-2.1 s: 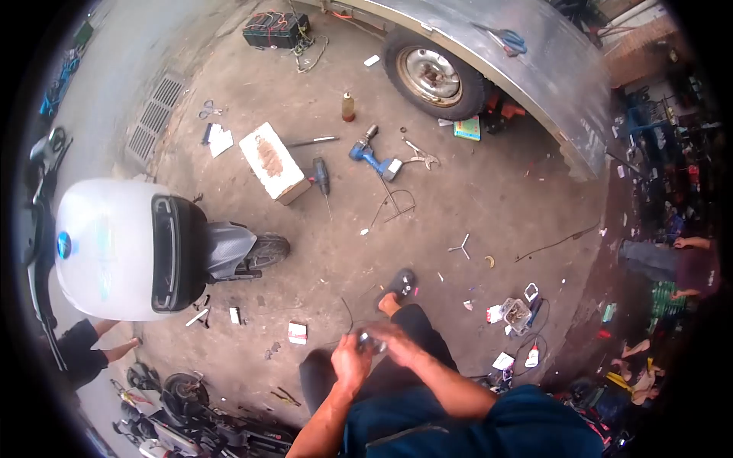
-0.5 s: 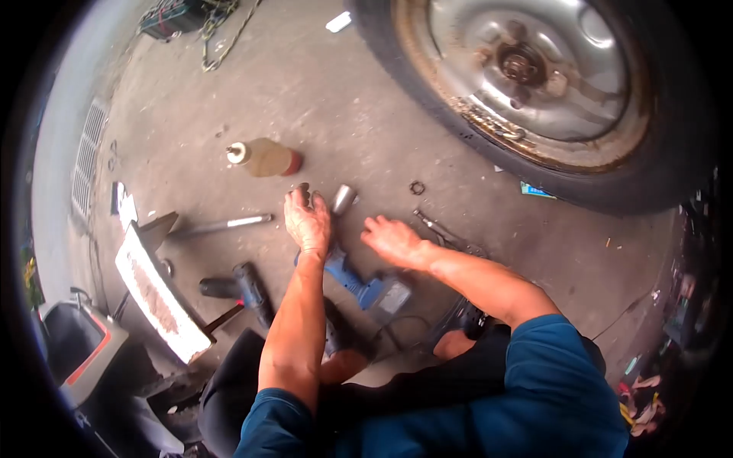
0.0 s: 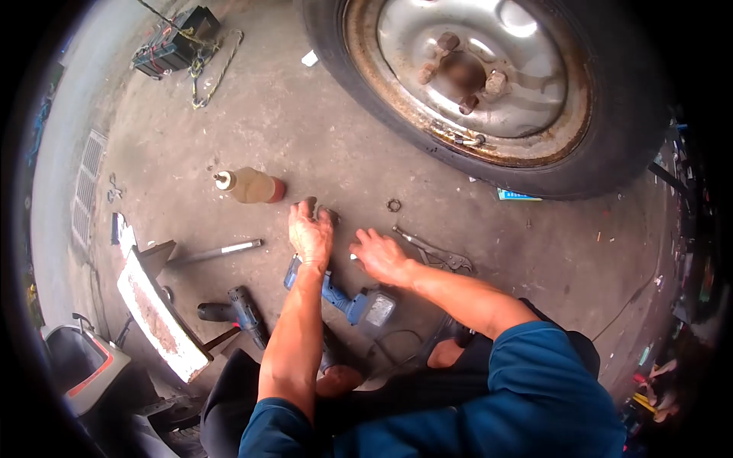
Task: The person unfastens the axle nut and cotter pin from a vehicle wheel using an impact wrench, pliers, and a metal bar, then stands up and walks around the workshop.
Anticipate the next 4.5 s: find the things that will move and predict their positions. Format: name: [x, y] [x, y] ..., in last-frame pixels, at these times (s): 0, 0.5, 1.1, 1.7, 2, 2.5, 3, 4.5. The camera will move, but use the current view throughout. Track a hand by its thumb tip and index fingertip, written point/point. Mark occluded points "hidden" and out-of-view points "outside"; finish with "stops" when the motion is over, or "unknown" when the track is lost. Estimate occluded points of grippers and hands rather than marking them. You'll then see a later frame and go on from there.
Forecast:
small dark metal nut: [315, 211] [466, 74] [468, 72] [467, 70] [464, 71] [274, 288] [283, 349] hidden
left hand: [323, 205]/[315, 196] [481, 79]/[453, 83] [468, 74]/[455, 79] [473, 65]/[454, 76] [469, 74]/[451, 72] [283, 295]/[276, 287] [287, 349]/[287, 344] [212, 255]/[208, 249]
right hand: [363, 262]/[355, 248] [450, 225]/[441, 207] [640, 121]/[666, 93] [646, 118]/[662, 96] [649, 118]/[666, 96] [643, 169]/[645, 135] [666, 156]/[647, 127] [659, 176]/[660, 160]

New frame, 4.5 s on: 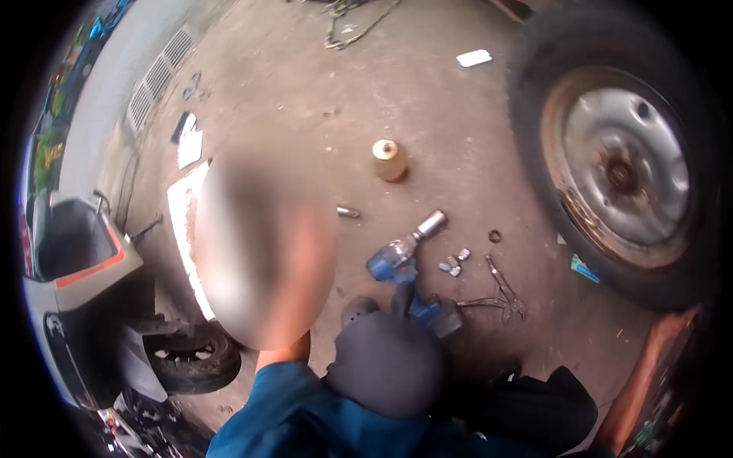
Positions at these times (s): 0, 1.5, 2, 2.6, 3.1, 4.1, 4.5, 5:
flat metal pry bar: hidden outside outside outside outside outside [493, 435] [518, 400]
right hand: [690, 313]/[696, 300] [450, 426]/[442, 444] [451, 425]/[442, 445] [458, 442]/[446, 441] outside outside [514, 440]/[506, 444] [540, 446]/outside

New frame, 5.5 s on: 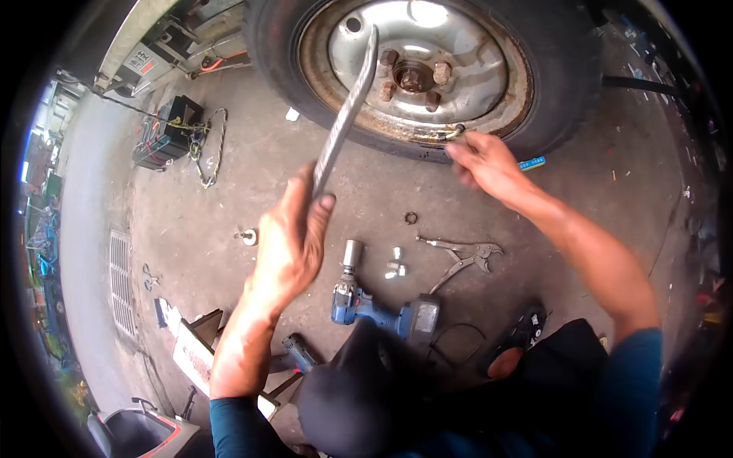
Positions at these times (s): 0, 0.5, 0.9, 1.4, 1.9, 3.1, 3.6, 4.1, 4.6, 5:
flat metal pry bar: [326, 160] [324, 113] [332, 128] [341, 154] [322, 148] [301, 159] [329, 264] [336, 284] [318, 314] [321, 342]
left hand: [327, 196]/[315, 166] [306, 144]/[306, 99] [308, 153]/[316, 115] [321, 175]/[338, 146] [314, 164]/[323, 129] [311, 166]/[321, 131] [344, 275]/[331, 252] [349, 298]/[338, 280] [324, 323]/[313, 312] [328, 347]/[322, 346]
right hand: [447, 146]/[454, 158] [413, 155]/[410, 163] [416, 176]/[413, 185] [419, 169]/[415, 179] [437, 135]/[434, 142] [436, 144]/[434, 152] [402, 85]/[424, 85] [399, 72]/[418, 69] [421, 231]/[431, 225] [432, 243]/[440, 225]

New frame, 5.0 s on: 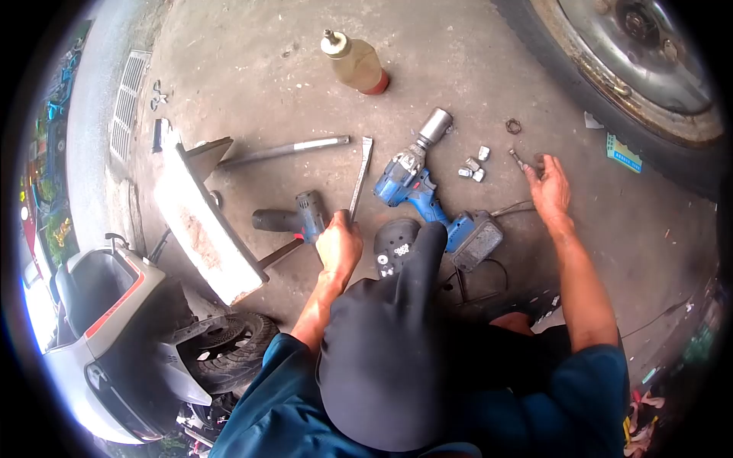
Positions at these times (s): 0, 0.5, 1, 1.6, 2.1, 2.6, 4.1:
flat metal pry bar: [349, 218] [355, 255] [355, 255] [355, 255] [355, 255] [355, 255] hidden
left hand: [353, 226]/[346, 221] [465, 153]/[447, 154] [674, 56]/[648, 37] [656, 49]/[643, 45] [648, 44]/[640, 42] [649, 34]/[639, 38] unknown
right hand: [526, 169]/[541, 157] [646, 135]/[643, 135] unknown

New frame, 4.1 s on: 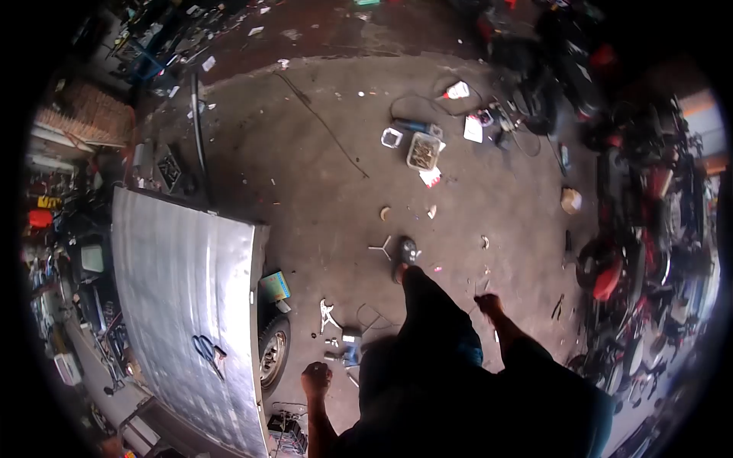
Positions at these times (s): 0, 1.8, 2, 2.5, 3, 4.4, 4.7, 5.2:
left hand: [323, 365]/[324, 367] [227, 66]/[229, 75] [215, 70]/[216, 78] [178, 69]/[183, 74] [167, 67]/[173, 70] [131, 84]/[138, 83] [145, 67]/[154, 65] [174, 48]/[181, 46]
right hand: [473, 300]/[477, 302] outside outside [248, 4]/[250, 5] [171, 23]/[174, 23] [106, 132]/[107, 131] [113, 132]/[115, 132] [120, 132]/[121, 133]

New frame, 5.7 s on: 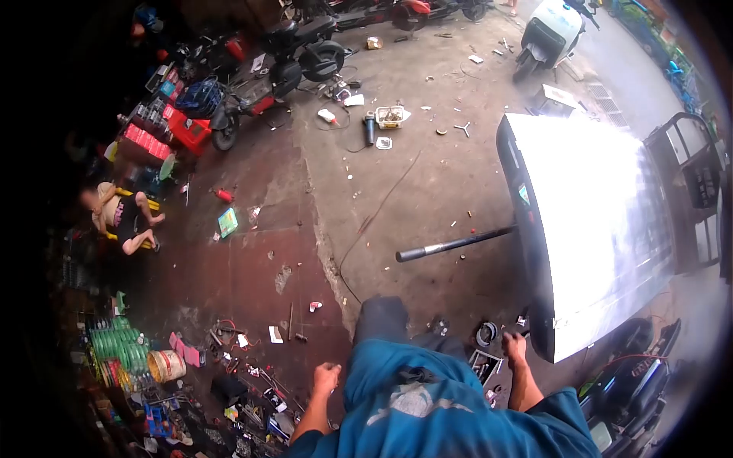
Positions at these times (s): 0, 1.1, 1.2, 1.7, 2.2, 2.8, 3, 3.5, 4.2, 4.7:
yellow-handled pliers: [443, 35] [443, 35] [443, 35] [443, 35] [443, 35] [443, 35] [443, 35] [443, 35] [452, 28] outside
left hand: [339, 367]/[337, 367] [274, 180]/[273, 184] [295, 151]/[294, 155] [349, 91]/[344, 96] [393, 23]/[390, 27] [406, 14]/[404, 16] [407, 10]/[405, 12] [432, 5]/[431, 6] [437, 8]/[434, 8] outside
right hand: [503, 335]/[503, 339] [400, 244]/[408, 245] [408, 237]/[416, 241] [476, 101]/[478, 109] [468, 76]/[469, 77] [495, 22]/[496, 26] [483, 8]/[484, 11] [453, 19]/[455, 21] [453, 24]/[455, 27] outside

